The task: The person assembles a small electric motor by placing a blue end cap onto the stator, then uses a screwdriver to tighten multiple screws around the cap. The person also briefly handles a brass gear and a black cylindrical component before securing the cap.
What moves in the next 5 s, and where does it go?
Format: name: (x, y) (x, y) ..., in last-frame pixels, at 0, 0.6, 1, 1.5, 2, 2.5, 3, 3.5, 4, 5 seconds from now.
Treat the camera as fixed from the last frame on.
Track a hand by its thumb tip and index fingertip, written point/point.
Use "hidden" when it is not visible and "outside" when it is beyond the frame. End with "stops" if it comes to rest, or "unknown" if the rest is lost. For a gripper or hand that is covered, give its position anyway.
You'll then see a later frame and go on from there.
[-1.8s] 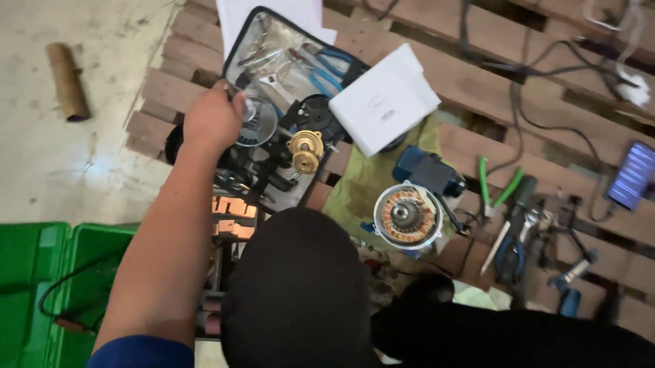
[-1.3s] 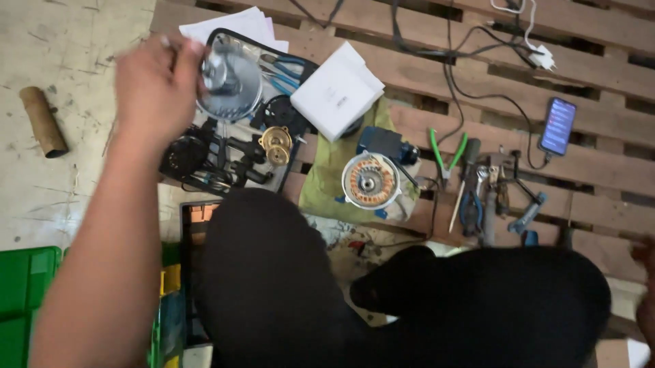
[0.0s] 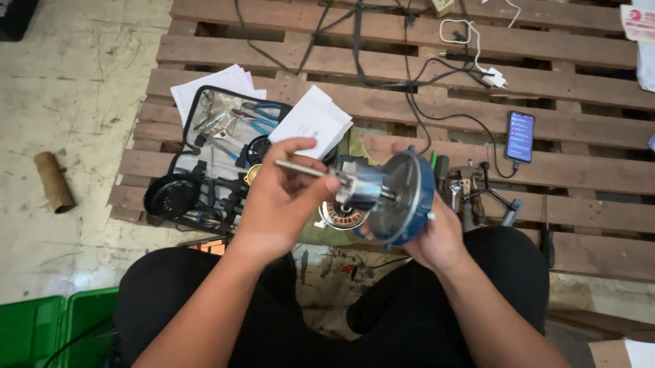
blue end cap with rotor and shaft: (394, 195) (370, 198) (365, 201) (369, 200) (366, 201) (368, 189) (365, 196) (364, 184) (356, 182) (426, 152)
left hand: (337, 185)/(322, 154) (321, 168)/(322, 158) (311, 148)/(343, 166) (327, 147)/(340, 172) (355, 186)/(353, 186) (352, 179)/(353, 183) (354, 185)/(356, 190) (352, 171)/(336, 183) (330, 156)/(314, 161) (299, 144)/(287, 148)
right hand: (436, 177)/(388, 155) (417, 196)/(410, 154) (406, 197)/(402, 156) (416, 194)/(409, 164) (402, 192)/(396, 161) (376, 221)/(387, 154) (357, 241)/(370, 155) (357, 226)/(356, 149) (348, 218)/(348, 152) (411, 187)/(409, 116)

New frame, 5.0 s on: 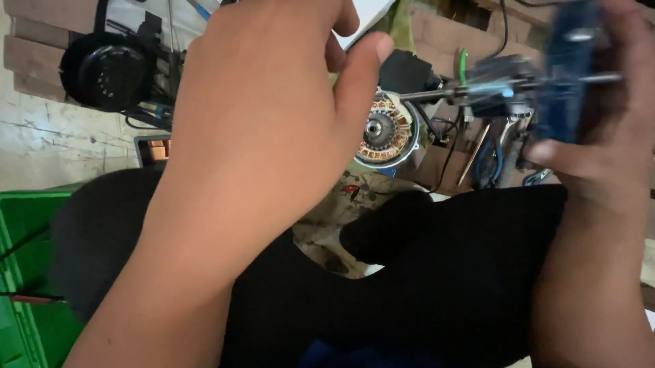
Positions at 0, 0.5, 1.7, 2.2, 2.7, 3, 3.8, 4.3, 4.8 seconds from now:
blue end cap with rotor and shaft: (553, 82) (477, 233) hidden (415, 278) (369, 269) (375, 290) (371, 288) (378, 289) (379, 290)
left hand: (374, 45)/(345, 52) (514, 210)/(448, 131) unknown
right hand: (518, 148)/(595, 11) (460, 291)/(459, 163) (384, 132)/(378, 114) (241, 78)/(244, 79) (231, 76)/(236, 91) (326, 23)/(343, 22) (391, 147)/(396, 148) (391, 165)/(388, 151) (394, 151)/(387, 145)

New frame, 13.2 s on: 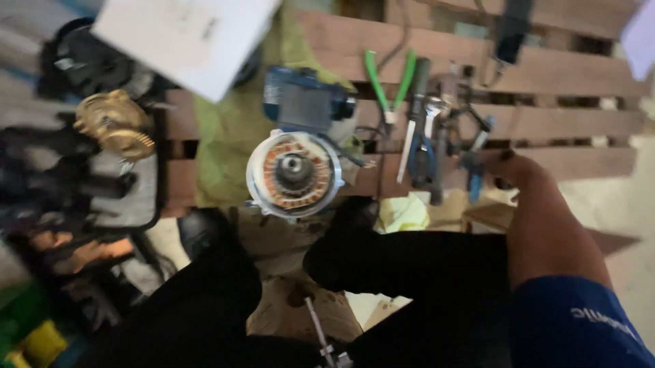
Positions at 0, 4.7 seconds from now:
black-handled screwdriver: (504, 176) (311, 158)
right hand: (490, 169)/(499, 176) (307, 180)/(304, 143)

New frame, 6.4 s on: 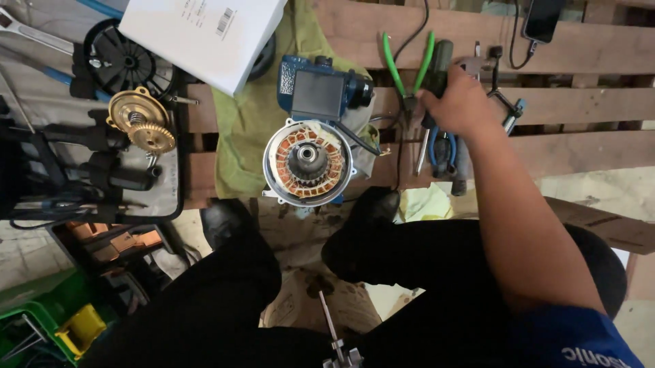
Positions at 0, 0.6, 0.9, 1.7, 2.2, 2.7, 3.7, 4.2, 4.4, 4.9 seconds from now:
blue end cap with rotor and shaft: hidden hidden outside (372, 320) (350, 204) (312, 168) (307, 186) (306, 195) stops
black-handled screwdriver: (430, 118) (464, 162) (464, 162) hidden hidden hidden hidden hidden hidden hidden
right hand: (420, 93)/(443, 90) (467, 154)/(460, 128) (480, 300)/(459, 271) (401, 326)/(407, 312) (367, 186)/(376, 173) (317, 168)/(326, 154) (301, 179)/(311, 174) stops

